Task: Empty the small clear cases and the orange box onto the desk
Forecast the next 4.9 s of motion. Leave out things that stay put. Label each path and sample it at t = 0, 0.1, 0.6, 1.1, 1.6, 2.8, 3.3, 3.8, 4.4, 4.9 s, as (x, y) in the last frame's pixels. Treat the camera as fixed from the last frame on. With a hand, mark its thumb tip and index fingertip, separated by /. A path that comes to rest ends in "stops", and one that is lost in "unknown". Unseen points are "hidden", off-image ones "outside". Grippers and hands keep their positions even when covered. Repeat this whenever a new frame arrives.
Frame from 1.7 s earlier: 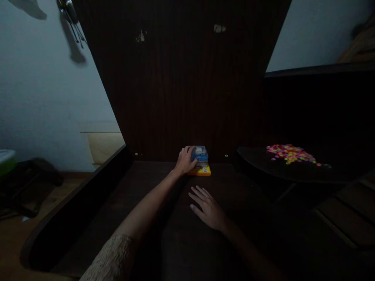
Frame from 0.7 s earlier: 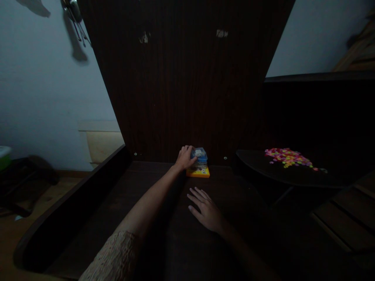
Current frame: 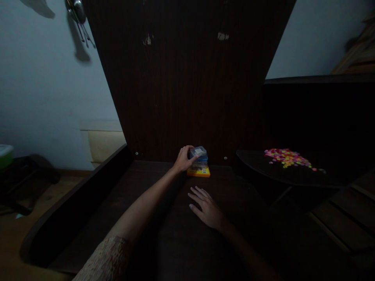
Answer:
small clear case with white label: (197, 152) (195, 156) (179, 187) (173, 186) (163, 178) (146, 171) (138, 164) (130, 166) (130, 164) (132, 163)
left hand: (197, 157)/(194, 150) (194, 162)/(191, 153) (178, 194)/(176, 182) (177, 191)/(175, 178) (164, 183)/(164, 170) (136, 179)/(147, 169) (131, 174)/(137, 163) (132, 172)/(128, 172) (134, 169)/(131, 171) (136, 169)/(132, 169)
right hand: (191, 205)/(187, 195) (192, 205)/(188, 194) (189, 196)/(186, 184) (182, 191)/(176, 183) (167, 178)/(169, 176) (150, 177)/(145, 173) (144, 178)/(143, 170) (142, 179)/(136, 178) (142, 179)/(137, 177) (145, 184)/(141, 175)

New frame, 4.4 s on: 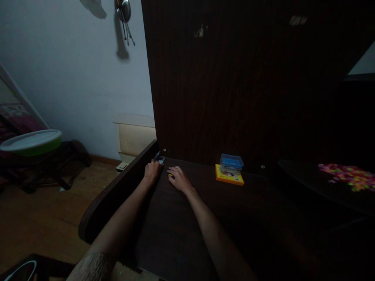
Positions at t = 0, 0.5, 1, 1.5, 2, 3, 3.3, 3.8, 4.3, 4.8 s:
clear case for blue beads: (231, 161) (231, 161) (229, 160) (229, 160) (218, 160) (176, 173) (178, 168) (180, 168) (162, 160) (166, 162)
blue beads: hidden hidden hidden hidden hidden hidden (180, 171) (182, 174) (164, 167) (164, 169)
left hand: (162, 164)/(158, 166) (164, 164)/(159, 164) (177, 175)/(175, 166) (175, 171)/(179, 166) (179, 171)/(181, 163) (181, 179)/(180, 168) (174, 175)/(175, 162) (179, 182)/(178, 162) (162, 170)/(159, 156) (162, 174)/(164, 157)
right hand: (169, 176)/(165, 173) (173, 181)/(169, 172) (236, 167)/(230, 156) (232, 166)/(229, 157) (219, 166)/(216, 156) (180, 179)/(182, 171) (178, 161)/(178, 157) (183, 151)/(185, 154) (184, 161)/(179, 164) (170, 176)/(170, 163)

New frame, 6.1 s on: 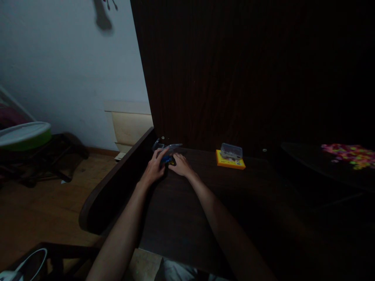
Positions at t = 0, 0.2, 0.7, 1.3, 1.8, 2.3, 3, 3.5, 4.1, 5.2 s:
clear case for blue beads: (169, 151) (169, 151) (169, 151) (168, 151) (169, 151) (169, 151) (170, 151) (153, 149) (152, 157) (151, 158)
left hand: (163, 164)/(168, 147) (163, 164)/(168, 148) (163, 164)/(168, 148) (163, 164)/(168, 148) (164, 163)/(169, 148) (164, 163)/(172, 150) (163, 162)/(173, 149) (156, 158)/(149, 145) (157, 163)/(148, 161) (157, 165)/(149, 164)
right hand: (169, 165)/(168, 156) (169, 165)/(169, 156) (169, 166)/(168, 156) (169, 166)/(168, 159) (170, 166)/(168, 156) (169, 166)/(167, 156) (169, 166)/(167, 153) (166, 166)/(164, 154) (167, 167)/(163, 165) (167, 168)/(163, 163)

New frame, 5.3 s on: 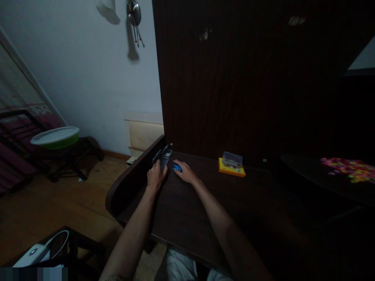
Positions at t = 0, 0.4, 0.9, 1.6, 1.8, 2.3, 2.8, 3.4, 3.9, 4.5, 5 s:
clear case for dark beads: (233, 158) (233, 158) (232, 158) (222, 164) (210, 176) (201, 181) (199, 182) (196, 181) (196, 180) (201, 167) (198, 165)
left hand: (166, 166)/(160, 162) (183, 172)/(177, 160) (183, 165)/(182, 161) (186, 163)/(188, 161) (186, 162)/(188, 160) (187, 162)/(187, 158) (196, 191)/(199, 170) (199, 188)/(202, 173) (200, 192)/(201, 170) (193, 174)/(194, 162) (189, 168)/(188, 159)
right hand: (176, 170)/(172, 162) (214, 163)/(209, 159) (238, 164)/(235, 157) (222, 170)/(220, 160) (212, 184)/(209, 172) (203, 189)/(199, 180) (201, 191)/(199, 182) (200, 189)/(198, 182) (201, 182)/(198, 178) (209, 155)/(206, 157) (202, 160)/(199, 165)

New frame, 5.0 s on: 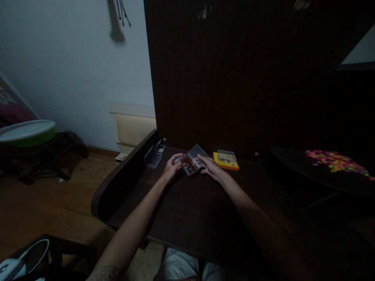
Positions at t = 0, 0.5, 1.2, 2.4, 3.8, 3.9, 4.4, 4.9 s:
clear case for dark beads: (193, 161) (191, 155) (182, 150) (180, 152) (177, 155) (178, 153) (181, 153) (174, 160)
right hand: (197, 155)/(194, 160) (191, 156)/(191, 159) (183, 150)/(184, 152) (181, 155)/(181, 154) (177, 160)/(178, 156) (179, 158)/(180, 156) (181, 156)/(181, 156) (177, 164)/(174, 156)

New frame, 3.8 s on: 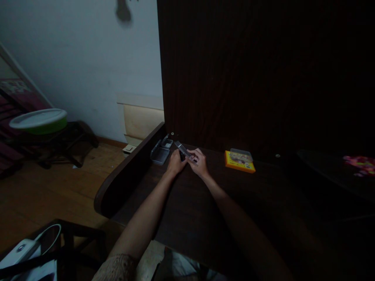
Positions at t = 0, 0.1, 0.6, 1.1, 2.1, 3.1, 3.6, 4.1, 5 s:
clear case for dark beads: (185, 151) (187, 150) (190, 150) (182, 157) (189, 141) (184, 143) stops
clear case with pale beads: (241, 155) (241, 155) (241, 155) (241, 155) (241, 155) (241, 155) (240, 156) (239, 155) (233, 157)
right hand: (186, 157)/(186, 153) (188, 155)/(189, 152) (190, 153)/(189, 152) (185, 162)/(182, 152) (192, 145)/(191, 145) (193, 159)/(190, 157) (245, 161)/(240, 152) (238, 162)/(237, 152) (233, 164)/(229, 152)

